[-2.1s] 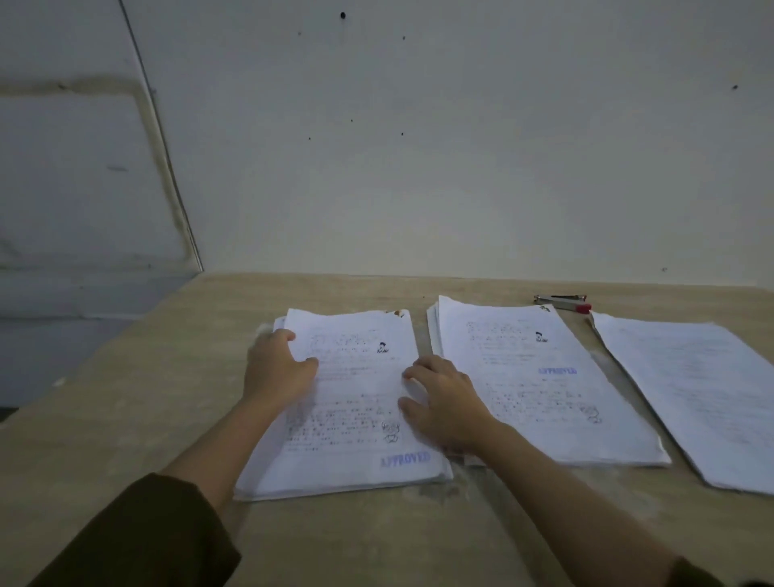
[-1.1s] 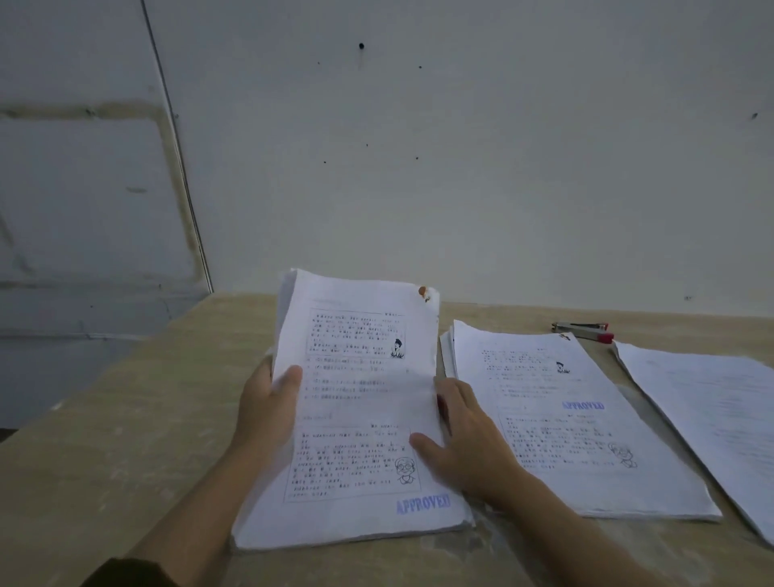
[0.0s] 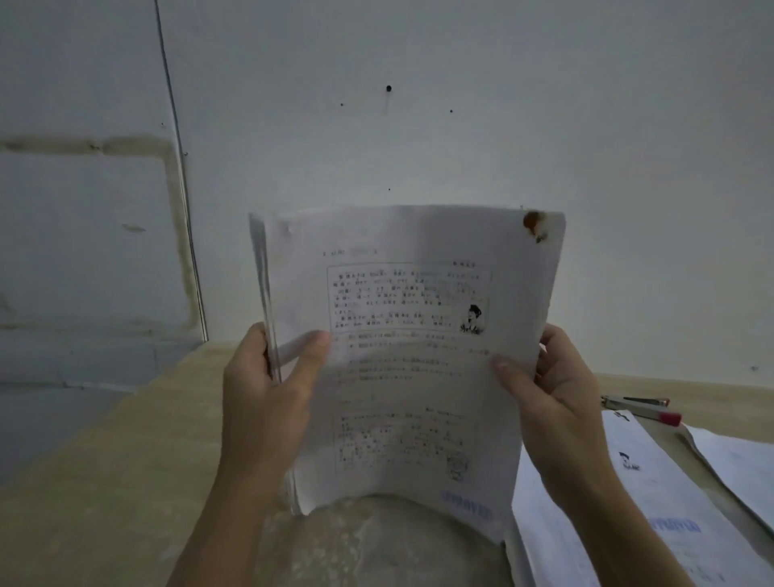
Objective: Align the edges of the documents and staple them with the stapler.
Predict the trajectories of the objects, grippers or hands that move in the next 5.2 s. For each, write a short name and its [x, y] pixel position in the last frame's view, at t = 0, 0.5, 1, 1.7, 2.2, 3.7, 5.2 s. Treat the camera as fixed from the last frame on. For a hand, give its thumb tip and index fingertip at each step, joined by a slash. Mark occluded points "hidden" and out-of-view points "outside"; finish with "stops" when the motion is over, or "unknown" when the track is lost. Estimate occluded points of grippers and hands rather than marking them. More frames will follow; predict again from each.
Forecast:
paper stack with blue stamp at bottom corner: [409, 363] [410, 378] [411, 406] [423, 501] [447, 544] [441, 585] [407, 372]
left hand: [320, 328]/[316, 327] [309, 326]/[322, 318] [308, 330]/[328, 328] [354, 357]/[378, 362] [413, 380]/[428, 370] [405, 337]/[392, 375] [332, 338]/[345, 339]
right hand: [498, 349]/[494, 334] [496, 362]/[482, 344] [505, 365]/[494, 363] [514, 376]/[554, 309] [443, 367]/[440, 319] [444, 372]/[423, 359] [484, 361]/[467, 345]

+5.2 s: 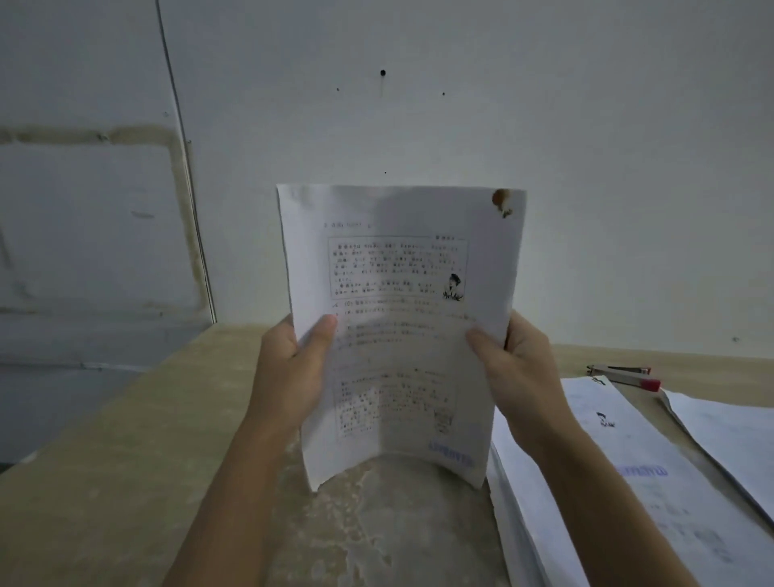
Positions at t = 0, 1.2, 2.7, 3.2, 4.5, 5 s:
paper stack with blue stamp at bottom corner: [399, 333] [539, 566] [562, 471] [480, 469] outside [448, 579]
red and silver stapler: [624, 376] [624, 376] [589, 298] [487, 333] [444, 384] [426, 393]
left hand: [332, 306]/[343, 305] [439, 397]/[467, 408] [502, 367]/[516, 383] [440, 335]/[457, 345] [373, 427]/[387, 457] [391, 434]/[403, 423]
right hand: [470, 325]/[454, 311] [646, 482]/[637, 470] [585, 303]/[582, 287] [470, 330]/[478, 279] [430, 349]/[434, 366] [416, 359]/[414, 378]

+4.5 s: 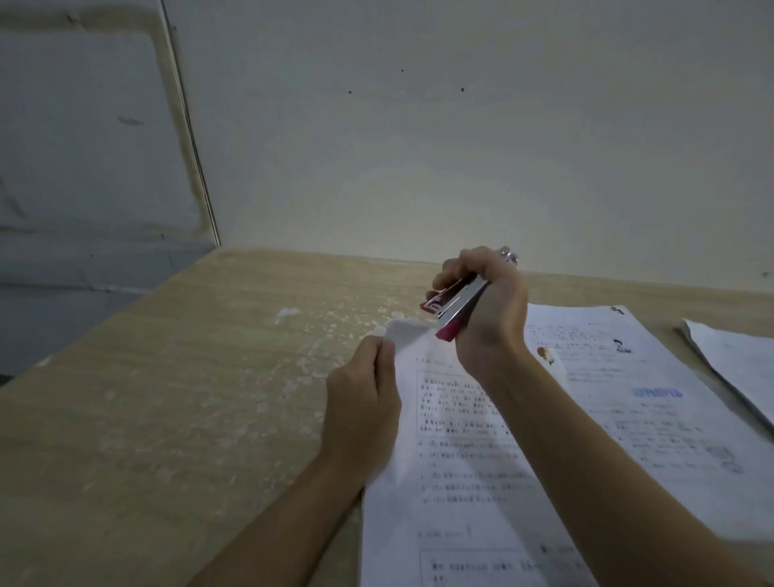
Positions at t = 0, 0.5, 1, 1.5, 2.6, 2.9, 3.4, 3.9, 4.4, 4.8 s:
paper stack with blue stamp at bottom corner: [466, 490] [463, 474] [473, 475] [474, 473] [475, 473] [476, 471] [483, 472] [489, 483] stops
red and silver stapler: [466, 297] [446, 306] [448, 302] [440, 308] [438, 313] [434, 309] [466, 331] [503, 371] [498, 363] [500, 362]
left hand: [388, 341]/[402, 368] [410, 342]/[419, 337] [407, 346]/[416, 333] [416, 349]/[421, 344] [414, 356]/[408, 354] [411, 346]/[404, 355] [398, 339]/[402, 328] [409, 365]/[416, 376] [401, 369]/[414, 363] [404, 365]/[414, 356]
right hand: [452, 260]/[457, 276] [436, 272]/[434, 290] [436, 266]/[435, 291] [431, 257]/[420, 296] [435, 262]/[441, 293] [430, 260]/[419, 297] [426, 327]/[404, 306] [454, 351]/[448, 351] [434, 379]/[434, 347] [436, 376]/[437, 347]

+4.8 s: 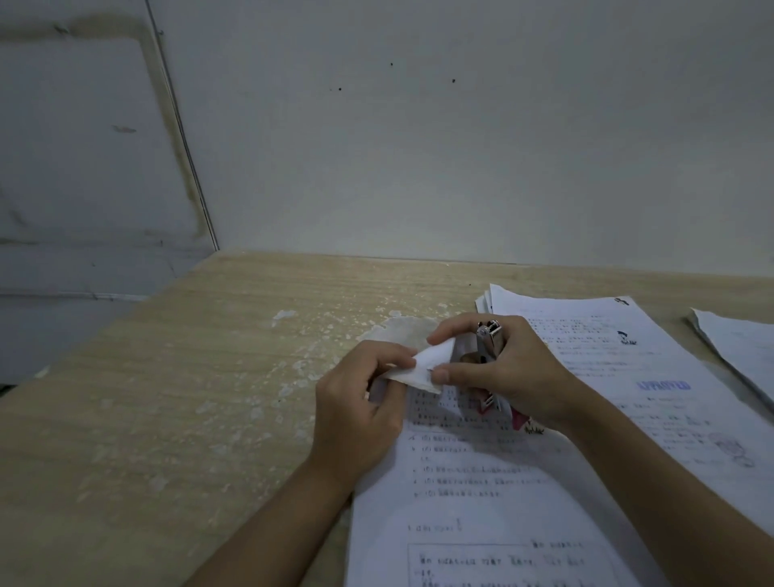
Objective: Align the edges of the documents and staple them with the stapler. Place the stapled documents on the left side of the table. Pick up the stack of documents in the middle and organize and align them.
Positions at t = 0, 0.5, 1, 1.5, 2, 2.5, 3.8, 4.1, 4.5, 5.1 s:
paper stack with blue stamp at bottom corner: [478, 487] [460, 464] [445, 448] [443, 414] [393, 331] [267, 282] [220, 301] stops
paper stack with blue stamp at mid-page: [635, 399] [635, 399] [635, 399] [635, 399] [635, 399] [635, 399] [635, 399] [635, 399] [596, 403] [591, 409]
red and silver stapler: [493, 359] [503, 334] [536, 373] [566, 364] [551, 363] [314, 273] [347, 268] [568, 322] [705, 396] [721, 397]
left hand: [398, 366]/[408, 356] [355, 331]/[374, 329] [330, 321]/[348, 320] [338, 321]/[351, 325] [300, 274]/[316, 276] [179, 279]/[191, 284] [323, 287]/[330, 276] [465, 333]/[468, 319] [531, 362]/[509, 359] [537, 353]/[525, 342]
right hand: [430, 376]/[430, 347] [440, 329]/[436, 300] [480, 324]/[509, 302] [520, 308]/[533, 318] [492, 305]/[488, 317] [332, 268]/[330, 267] [362, 244]/[356, 265] [549, 273]/[537, 296] [654, 335]/[642, 352] [639, 335]/[629, 346]

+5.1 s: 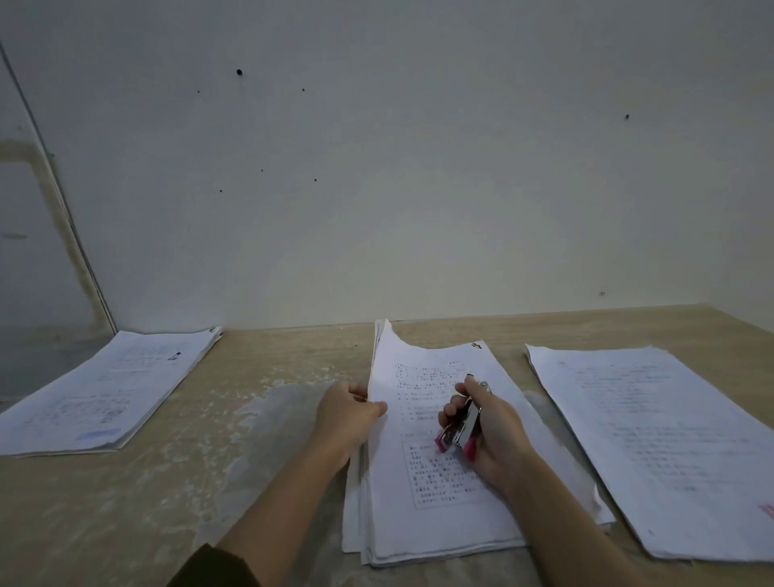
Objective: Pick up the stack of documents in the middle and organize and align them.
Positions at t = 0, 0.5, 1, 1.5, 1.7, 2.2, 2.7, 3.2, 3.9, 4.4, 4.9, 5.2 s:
paper stack with blue stamp at mid-page: [441, 448] [395, 397] [302, 343] [304, 315] [274, 298] [285, 315] [301, 333] [324, 389] [293, 413] [280, 416] [267, 422] [249, 419]
red and silver stapler: [464, 425] [472, 411] [463, 407] [374, 402] [374, 402] [374, 402] [374, 402] [374, 402] hidden hidden hidden hidden
left hand: [385, 403]/[376, 395] [349, 374]/[349, 372] [270, 338]/[272, 333] [263, 316]/[273, 303] [248, 304]/[267, 290] [237, 289]/[280, 296] [258, 289]/[259, 279] [267, 305]/[282, 301] [291, 296]/[313, 301] [273, 287]/[300, 329] [272, 295]/[295, 334] [268, 288]/[284, 337]
right hand: [462, 376]/[454, 387] [475, 380]/[461, 383] [460, 405]/[472, 411] [434, 265]/[420, 267] [421, 263]/[409, 281] [423, 266]/[418, 285] [419, 283]/[424, 292] [429, 320]/[449, 292] [309, 289]/[323, 289] [293, 309]/[309, 299] [304, 289]/[318, 295] [282, 301]/[272, 287]

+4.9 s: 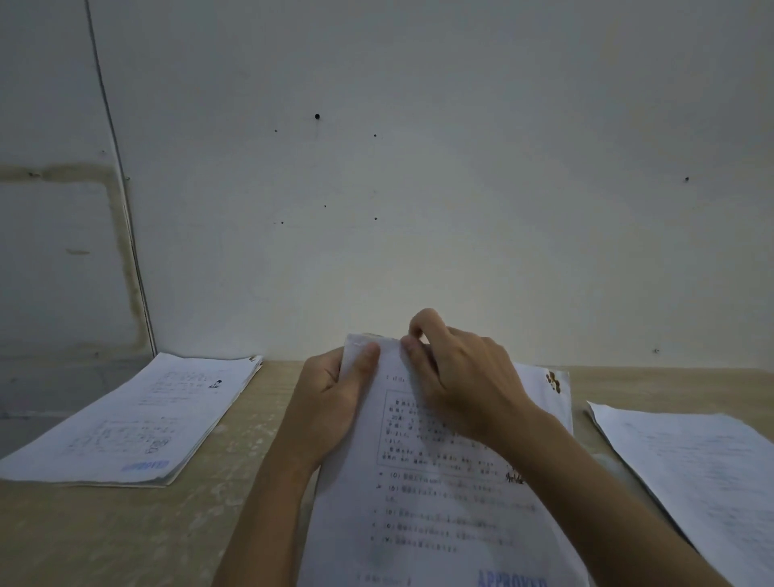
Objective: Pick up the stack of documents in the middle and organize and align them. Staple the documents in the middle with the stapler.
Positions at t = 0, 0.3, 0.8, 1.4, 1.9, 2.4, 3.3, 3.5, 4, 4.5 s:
paper stack with blue stamp at mid-page: [441, 496] [441, 496] [445, 493] [450, 495] [478, 585] outside [506, 503] stops
left hand: [373, 338]/[386, 380] [373, 332]/[375, 382] [365, 323]/[368, 372] [367, 329]/[368, 378] [428, 462]/[434, 446] [420, 445]/[421, 478] [429, 373]/[433, 397] [429, 373]/[436, 385] [436, 373]/[442, 375] [440, 374]/[447, 380]
right hand: [403, 334]/[409, 340] [386, 346]/[364, 329] [395, 330]/[401, 342] [411, 321]/[435, 353] [444, 412]/[460, 433] [537, 470]/[552, 472] [456, 261]/[434, 313] [446, 268]/[438, 324] [443, 274]/[446, 325] [451, 282]/[454, 336]

